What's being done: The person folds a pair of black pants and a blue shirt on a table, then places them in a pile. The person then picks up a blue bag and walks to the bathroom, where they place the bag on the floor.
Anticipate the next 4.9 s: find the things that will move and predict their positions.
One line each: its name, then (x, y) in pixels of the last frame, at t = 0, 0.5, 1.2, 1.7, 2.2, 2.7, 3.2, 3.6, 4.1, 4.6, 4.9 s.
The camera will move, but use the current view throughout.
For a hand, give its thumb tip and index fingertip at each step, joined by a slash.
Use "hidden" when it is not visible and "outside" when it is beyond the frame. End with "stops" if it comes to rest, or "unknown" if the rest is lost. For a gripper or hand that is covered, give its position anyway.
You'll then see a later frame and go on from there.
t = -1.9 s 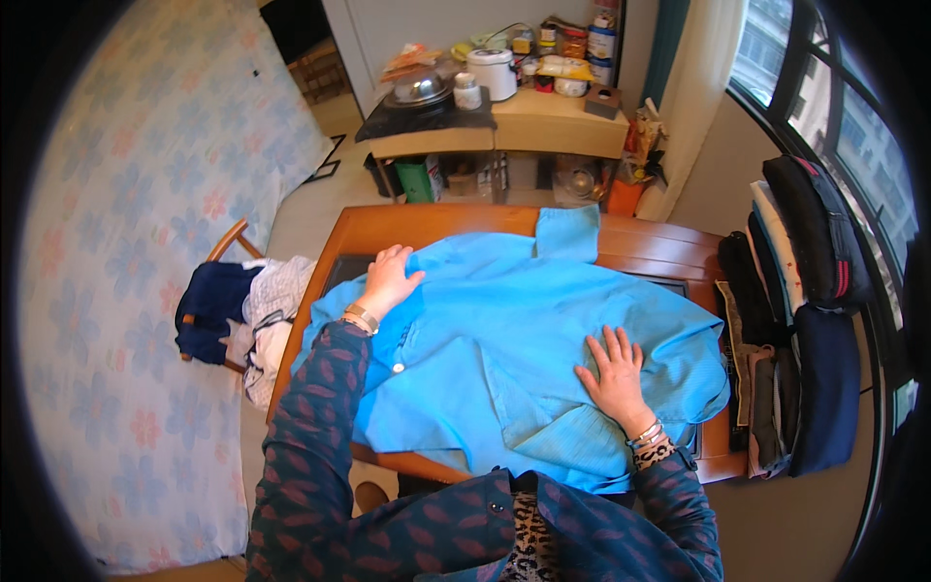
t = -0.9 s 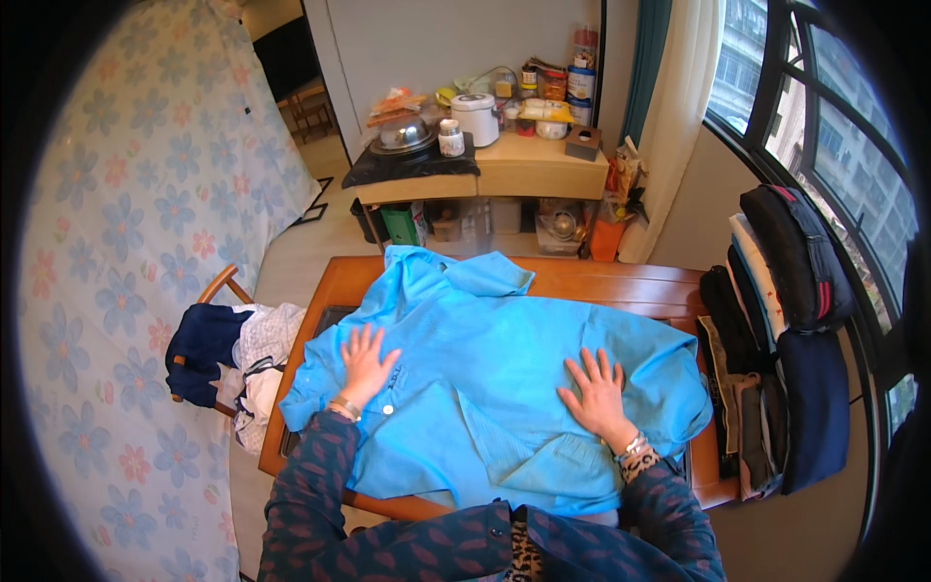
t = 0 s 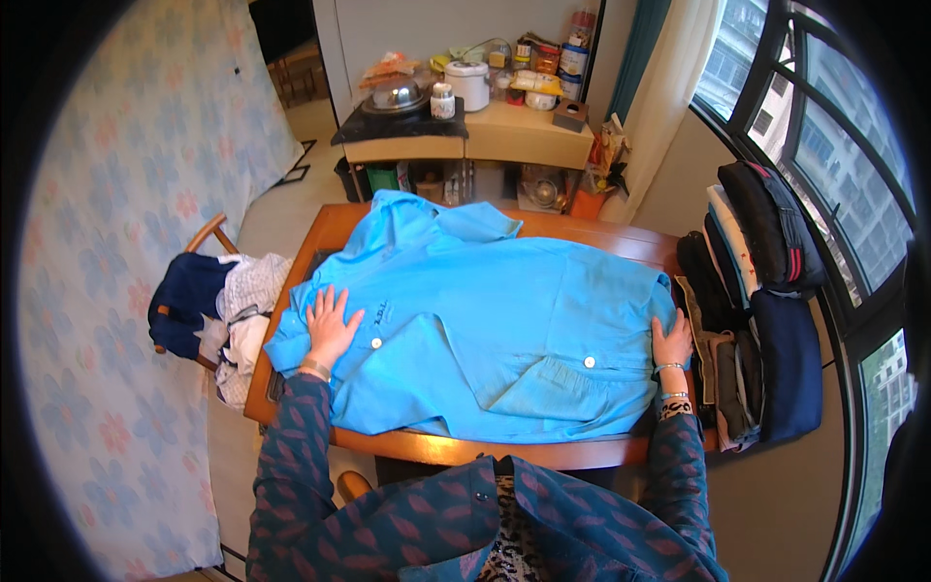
light blue shirt: (473, 323) (474, 317) (460, 322) (447, 332) (447, 332) (447, 332) (447, 332) (447, 332) (447, 332) (452, 329) (456, 304)
left hand: (361, 314)/(344, 292) (363, 311)/(346, 289) (364, 362)/(351, 338) (365, 398)/(351, 376) (365, 405)/(348, 386) (364, 399)/(347, 383) (365, 385)/(347, 367) (366, 394)/(352, 373) (377, 435)/(371, 403) (380, 410)/(380, 407) (444, 423)/(445, 427)
right hand: (650, 320)/(676, 307) (671, 299)/(674, 278) (537, 356)/(546, 327) (547, 350)/(552, 324) (556, 344)/(555, 324) (559, 334)/(557, 315) (552, 318)/(555, 298) (554, 362)/(560, 333) (557, 435)/(545, 398) (537, 413)/(531, 387) (445, 433)/(434, 391)

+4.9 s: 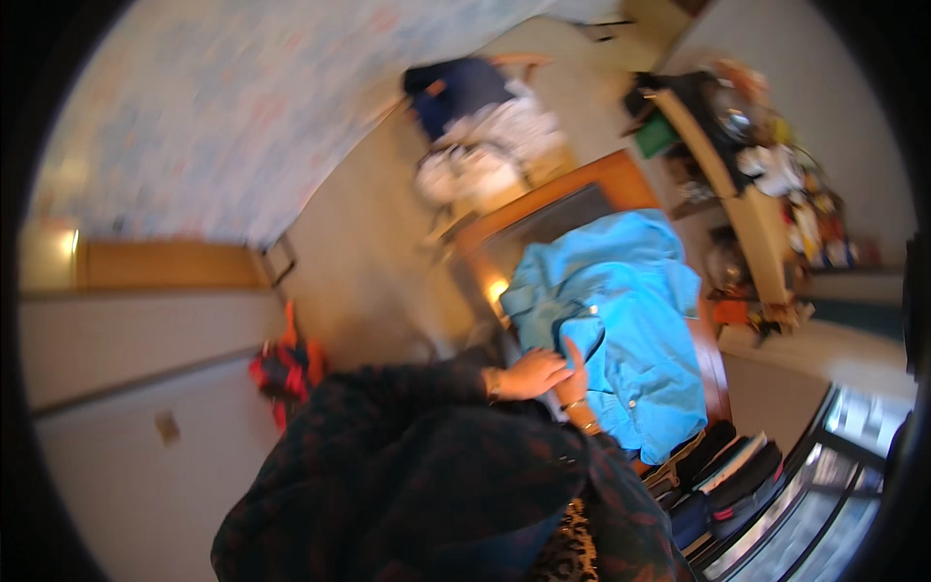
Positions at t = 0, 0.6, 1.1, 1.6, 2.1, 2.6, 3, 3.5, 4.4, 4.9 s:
light blue shirt: (626, 320) (599, 313) (626, 330) (643, 366) (628, 346) (642, 353) (646, 367) (636, 350) stops
small green cloth: hidden hidden hidden hidden (455, 552) (444, 544) (464, 526) (644, 363) (542, 281) (468, 209)
left hand: (563, 376)/(557, 373) (438, 410)/(434, 406) (487, 382)/(476, 348) (555, 360)/(563, 342) (579, 297)/(602, 280) (586, 363)/(603, 358) (586, 384)/(603, 381) (579, 360)/(612, 352) (504, 281)/(515, 263) (450, 214)/(472, 212)
right hand: (549, 366)/(568, 343) (548, 372)/(543, 360) (572, 348)/(572, 331) (568, 369)/(572, 355) (535, 412)/(529, 410) (452, 517)/(425, 525) (466, 492)/(460, 493) (594, 365)/(598, 356) (527, 277)/(522, 279) (470, 235)/(472, 236)

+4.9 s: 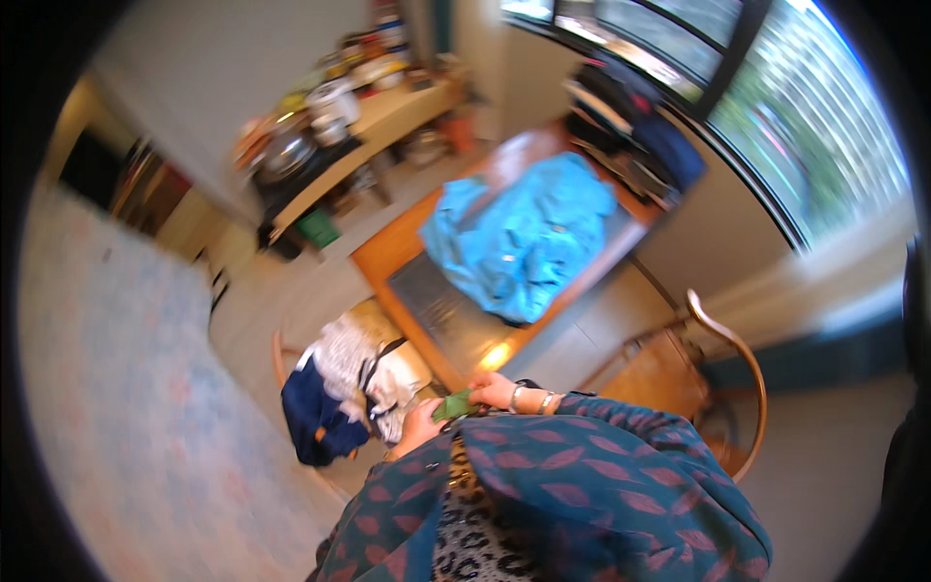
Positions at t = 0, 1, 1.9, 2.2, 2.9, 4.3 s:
small green cloth: (454, 406) (563, 450) (594, 464) (576, 458) (591, 462) (382, 556)
black garment with white drawstring: hidden (650, 450) (684, 427) (700, 417) (690, 431) (690, 431)
left hand: (448, 420)/(442, 401) (514, 444)/(522, 427) (543, 452)/(552, 436) (528, 448)/(536, 431) (545, 464)/(547, 446) (390, 542)/(385, 531)
right hand: (466, 400)/(465, 398) (630, 443)/(641, 444) (706, 414)/(703, 423) (733, 397)/(731, 401) (699, 461)/(701, 462) (427, 524)/(431, 516)

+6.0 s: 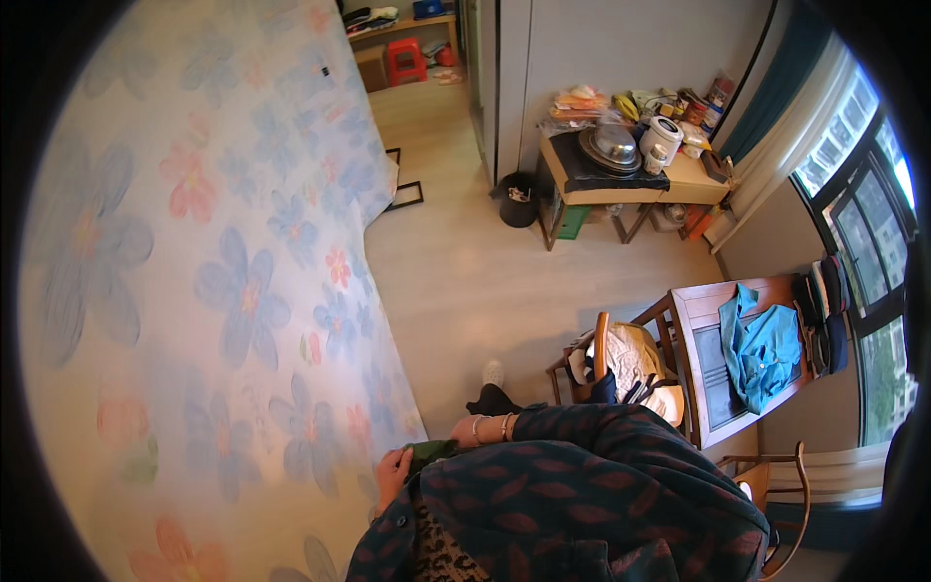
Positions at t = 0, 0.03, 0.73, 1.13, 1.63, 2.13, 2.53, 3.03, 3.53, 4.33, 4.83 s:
small green cloth: (431, 453) (430, 446) (455, 266) (451, 207) (431, 183) (429, 146) (428, 130) (415, 107) (419, 88) (434, 65) (437, 60)
left hand: (408, 453)/(407, 453) (407, 443)/(407, 442) (447, 262)/(445, 263) (440, 193)/(442, 195) (428, 172)/(429, 174) (422, 129)/(421, 131) (421, 110)/(421, 113) (408, 94)/(408, 97) (414, 74)/(412, 80) (421, 63)/(421, 65) (431, 50)/(429, 53)
right hand: (456, 451)/(460, 446) (455, 444)/(458, 440) (440, 301)/(446, 290) (455, 227)/(461, 211) (434, 195)/(436, 192) (443, 161)/(448, 164) (438, 143)/(437, 145) (428, 123)/(433, 127) (430, 97)/(428, 100) (447, 66)/(444, 70) (446, 66)/(447, 71)

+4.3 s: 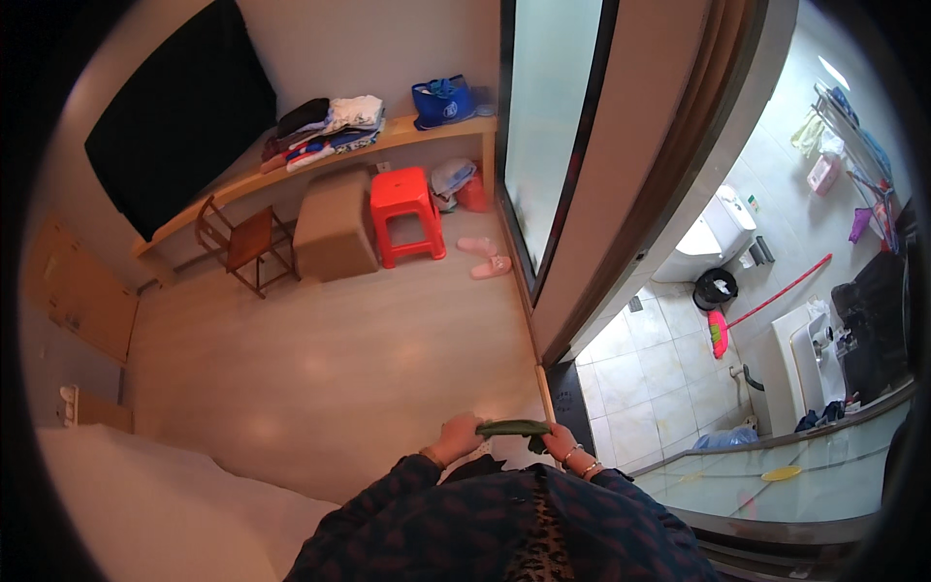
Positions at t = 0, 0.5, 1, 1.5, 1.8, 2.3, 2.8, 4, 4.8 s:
small green cloth: (512, 429) (515, 399) (468, 334) (410, 261) (394, 220) (388, 183) (374, 171) (391, 164) (384, 172)
left hand: (482, 436)/(480, 430) (505, 397)/(496, 393) (454, 317)/(451, 316) (388, 248)/(387, 250) (387, 219)/(384, 222) (385, 180)/(385, 180) (379, 170)/(377, 174) stops
right hand: (540, 431)/(533, 431) (533, 410)/(532, 413) (494, 350)/(492, 353) (447, 270)/(448, 277) (429, 229)/(432, 236) (449, 137)/(450, 140) (457, 114)/(472, 110) (441, 105)/(433, 105) (441, 89)/(440, 92)

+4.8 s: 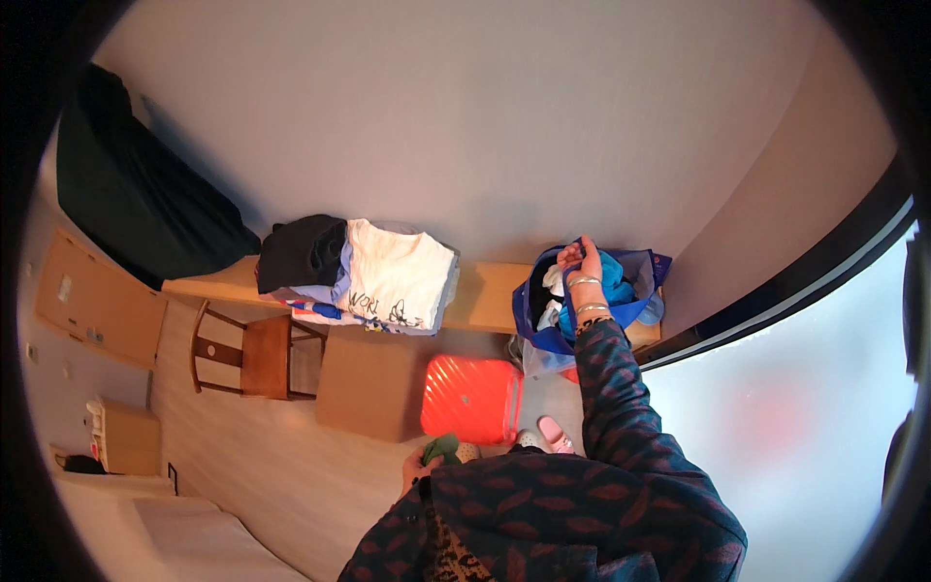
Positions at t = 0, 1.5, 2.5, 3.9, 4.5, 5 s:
small green cloth: (441, 450) hidden (489, 575) hidden hidden hidden
blue tote bag with clothes: (585, 295) (474, 440) outside outside outside outside
left hand: (440, 455)/(438, 451) (454, 462)/(467, 448) outside outside outside outside
right hand: (583, 234)/(578, 244) (449, 475)/(469, 474) outside outside outside outside

